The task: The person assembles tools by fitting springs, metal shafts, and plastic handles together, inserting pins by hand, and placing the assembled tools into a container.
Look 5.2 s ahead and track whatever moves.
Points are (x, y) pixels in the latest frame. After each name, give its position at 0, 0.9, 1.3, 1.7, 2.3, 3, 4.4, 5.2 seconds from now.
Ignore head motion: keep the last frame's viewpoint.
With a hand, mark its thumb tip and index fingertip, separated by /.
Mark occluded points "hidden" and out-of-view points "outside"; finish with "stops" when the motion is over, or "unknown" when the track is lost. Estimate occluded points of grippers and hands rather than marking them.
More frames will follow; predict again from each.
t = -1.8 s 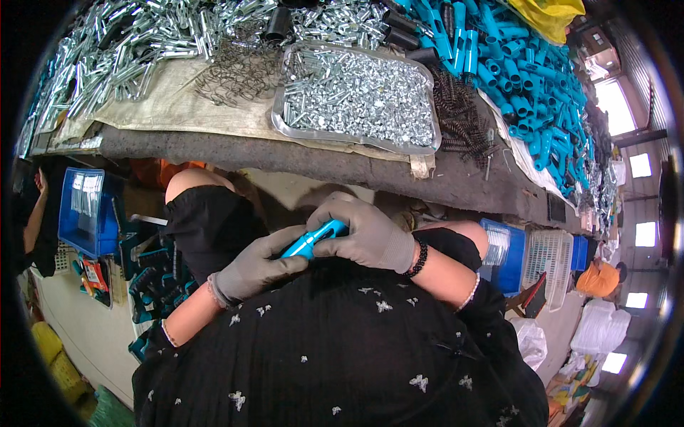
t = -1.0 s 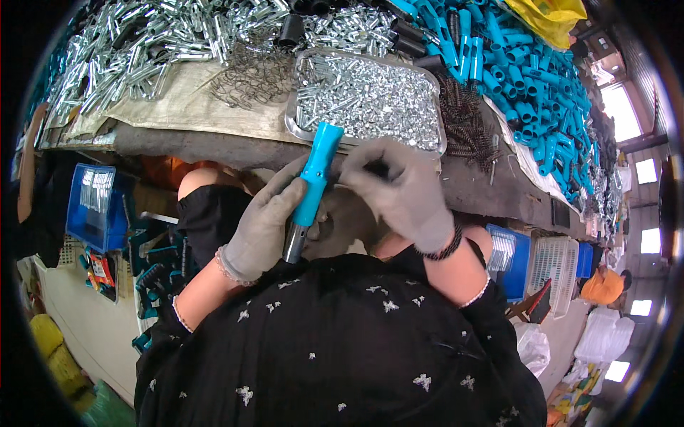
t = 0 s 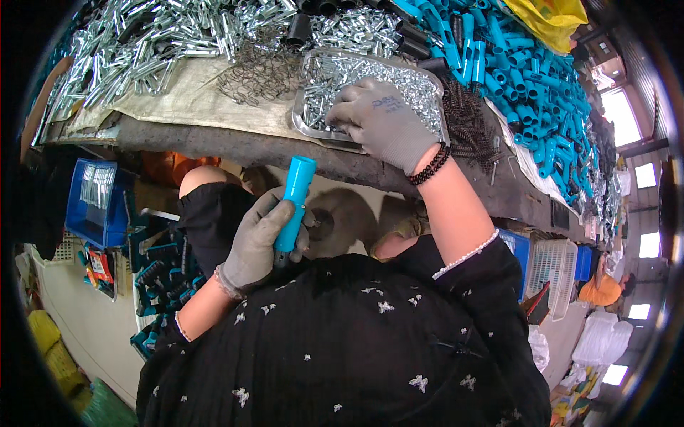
blue plastic tube with metal barrel: (293, 205) (306, 191) (308, 201) (331, 204) (278, 166) (319, 202) (386, 247) (372, 229)
black plastic sleeve: (433, 66) (433, 66) (433, 66) (433, 66) (433, 66) (434, 136) (396, 224) (389, 224)
left hand: (287, 200)/(304, 195) (285, 165)/(321, 187) (288, 174)/(322, 193) (305, 180)/(345, 216) (259, 149)/(285, 151) (312, 199)/(324, 202) (396, 242)/(402, 235) (392, 239)/(386, 220)
right hand: (345, 122)/(336, 113) (378, 166)/(368, 169) (346, 195)/(343, 189) (347, 212)/(347, 202) (296, 235)/(312, 228) (441, 153)/(444, 119) (420, 222)/(431, 187) (438, 213)/(441, 195)

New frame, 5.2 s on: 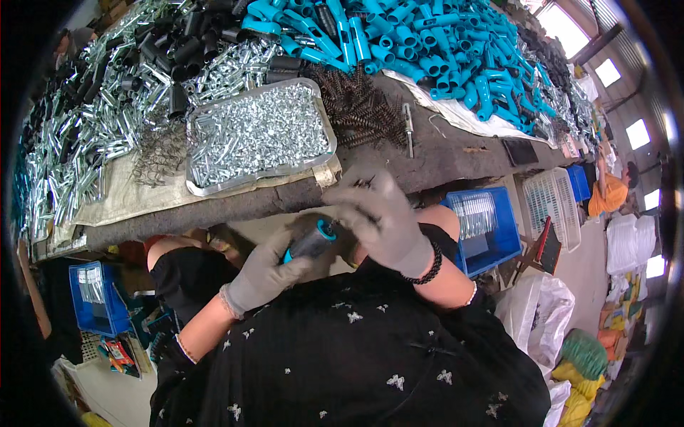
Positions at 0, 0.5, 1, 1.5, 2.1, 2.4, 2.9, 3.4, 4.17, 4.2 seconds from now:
blue plastic tube with metal barrel: (293, 253) (276, 256) (251, 255) (261, 253) (268, 279) (258, 290) (258, 296) (269, 291) (266, 287) (272, 295)
black plastic sleeve: (311, 242) (295, 247) (261, 247) (272, 241) (288, 264) (278, 275) (283, 283) (288, 276) (286, 279) (293, 290)
dark coil spring: (347, 217) (331, 235) (278, 229) (289, 217) hidden hidden hidden hidden hidden hidden
blue and black pistol-grip handle: hidden hidden hidden hidden (357, 223) (330, 224) (340, 248) (351, 244) (323, 270) (340, 257)
left hand: (311, 257)/(309, 238) (298, 265)/(285, 233) (261, 267)/(258, 250) (273, 259)/(271, 241) (291, 281)/(280, 260) (288, 298)/(277, 276) (290, 305)/(273, 277) (302, 304)/(284, 272) (285, 304)/(279, 283) (286, 307)/(281, 286)
right hand: (338, 218)/(333, 200) (335, 246)/(329, 231) (492, 84)/(491, 82) (491, 85)/(483, 92) (343, 237)/(347, 192) (332, 256)/(339, 192) (361, 261)/(338, 227) (351, 247)/(340, 202) (342, 237)/(310, 215) (328, 239)/(302, 215)

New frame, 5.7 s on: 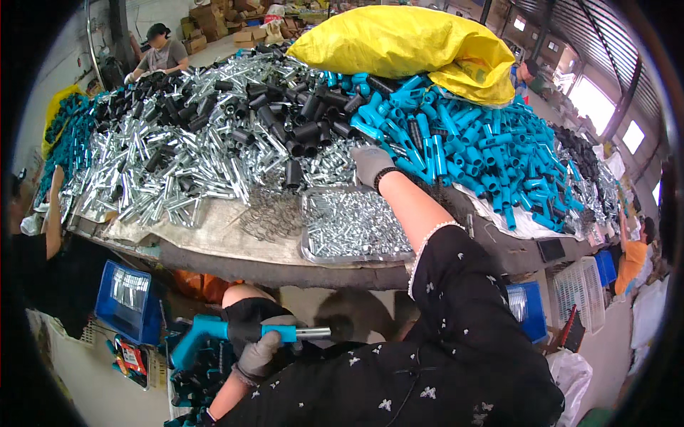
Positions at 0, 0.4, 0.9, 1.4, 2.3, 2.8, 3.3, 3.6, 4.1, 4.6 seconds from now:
blue plastic tube with metal barrel: (280, 334) (284, 319) (310, 327) (318, 339) (308, 335) (310, 335) (309, 334) (311, 333) (311, 332) (338, 324)
black plastic sleeve: (245, 331) (251, 322) (275, 323) (280, 340) (274, 333) (277, 335) (275, 333) (278, 330) (278, 330) (348, 322)
blue and black pistol-grip handle: (196, 335) (212, 329) (224, 323) (232, 347) (232, 338) (233, 341) (231, 337) (234, 333) (231, 333) (396, 308)
silver metal nozzle: hidden (360, 292) (376, 327) (376, 332) (367, 332) (370, 329) (376, 329) (376, 330) (374, 329) hidden
left hand: (276, 339)/(298, 325) (266, 314)/(292, 303) (347, 334)/(352, 320) (358, 338)/(359, 324) (346, 336)/(349, 328) (348, 337)/(349, 322) (346, 338)/(347, 323) (348, 336)/(352, 328) (348, 335)/(352, 324) (341, 327)/(336, 320)
right hand: (363, 169)/(358, 159) (355, 305)/(353, 290) (373, 333)/(373, 325) (379, 326)/(375, 323) (367, 335)/(364, 321) (372, 327)/(371, 309) (372, 333)/(371, 323) (376, 330)/(373, 322) (376, 332)/(373, 323) (392, 332)/(382, 314)

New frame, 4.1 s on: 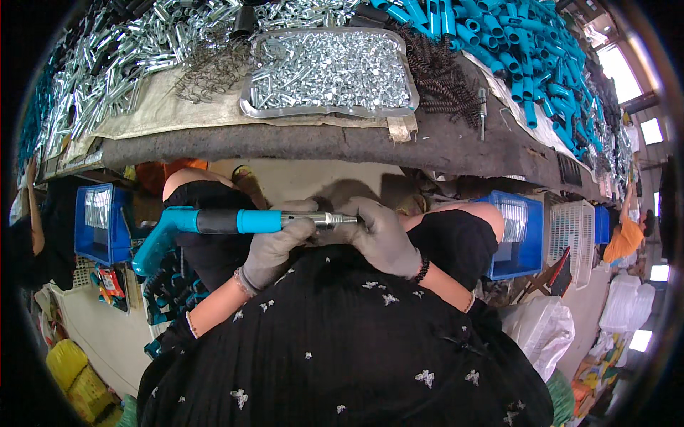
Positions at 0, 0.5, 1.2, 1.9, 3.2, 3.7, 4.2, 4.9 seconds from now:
blue plastic tube with metal barrel: (260, 221) (298, 209) (298, 232) (305, 209) (328, 201) (306, 198) (311, 204) (319, 215)
black plastic sleeve: (217, 221) (311, 208) (311, 242) (326, 205) (345, 192) (315, 192) (322, 200) (335, 212)
blue and black pistol-grip handle: (160, 233) (375, 192) (352, 264) (359, 195) (378, 189) (335, 186) (352, 196) (381, 211)
left hand: (307, 225)/(314, 210) (304, 214)/(299, 205) (279, 231)/(285, 224) (288, 207)/(291, 195) (293, 183)/(286, 174) (289, 187)/(287, 173) (229, 190)/(234, 175) (310, 230)/(311, 210)
right hand: (343, 223)/(342, 211) (366, 226)/(356, 199) (383, 242)/(359, 221) (355, 213)/(359, 178) (374, 192)/(369, 190) (334, 195)/(336, 182) (309, 215)/(314, 206) (385, 234)/(389, 218)

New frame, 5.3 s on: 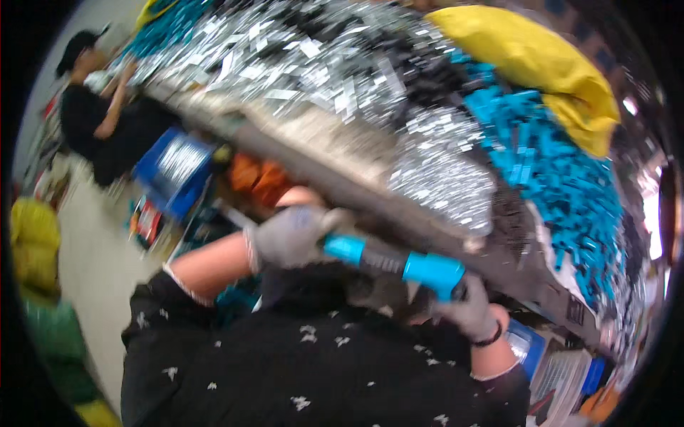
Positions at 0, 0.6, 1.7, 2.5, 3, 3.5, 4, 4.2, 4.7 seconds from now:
blue plastic tube with metal barrel: (344, 248) (148, 319) hidden hidden hidden hidden hidden hidden hidden
blue and black pistol-grip handle: (440, 278) (135, 279) hidden hidden hidden hidden hidden hidden hidden
slotted silver metal tube: hidden hidden hidden hidden hidden hidden hidden (366, 111) (385, 237)
left hand: (333, 254)/(348, 226) (146, 291)/(132, 276) (191, 302)/(186, 290) (168, 303)/(168, 295) (224, 189)/(222, 186) (305, 78)/(302, 71) (337, 59)/(331, 50) (374, 121)/(378, 106) (399, 245)/(403, 240)
right hand: (432, 306)/(424, 283) (385, 280)/(382, 266) (378, 286)/(376, 279) (382, 284)/(379, 277) (391, 282)/(388, 276) (408, 295)/(407, 291) (401, 295)/(404, 288) (428, 272)/(429, 257) (409, 275)/(402, 258)

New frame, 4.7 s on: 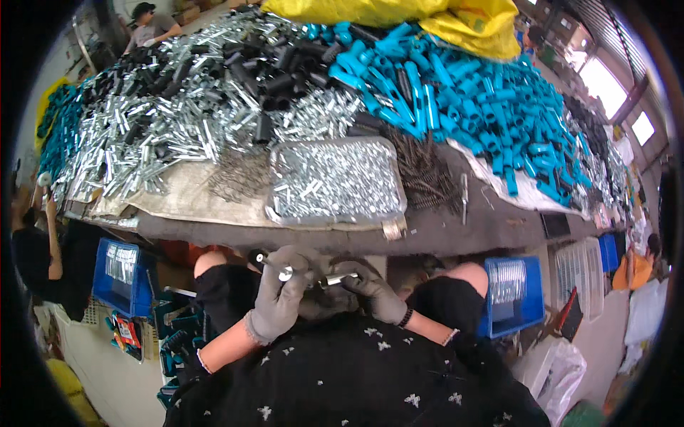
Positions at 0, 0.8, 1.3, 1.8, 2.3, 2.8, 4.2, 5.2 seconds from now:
slotted silver metal tube: (285, 274) (315, 302) (328, 304) (342, 306) (359, 299) (334, 293) (362, 278) (335, 308)
thin silver metal rod: (263, 259) hidden hidden hidden hidden hidden hidden (313, 317)
short silver metal cylinder: (340, 279) (332, 185) (337, 122) hidden hidden hidden hidden hidden
pointed silver metal shaft: hidden hidden hidden hidden hidden hidden (389, 282) (368, 293)
left hand: (302, 276)/(307, 267) (325, 310)/(315, 295) (301, 328)/(303, 316) (323, 310)/(323, 302) (340, 308)/(349, 298) (322, 303)/(325, 294) (358, 302)/(356, 298) (316, 323)/(315, 312)
right hand: (345, 285)/(332, 269) (314, 190)/(313, 179) (322, 139)/(325, 125) (387, 300)/(382, 283) (452, 283)/(451, 273) (480, 281)/(479, 278) (384, 295)/(379, 286) (358, 301)/(363, 297)

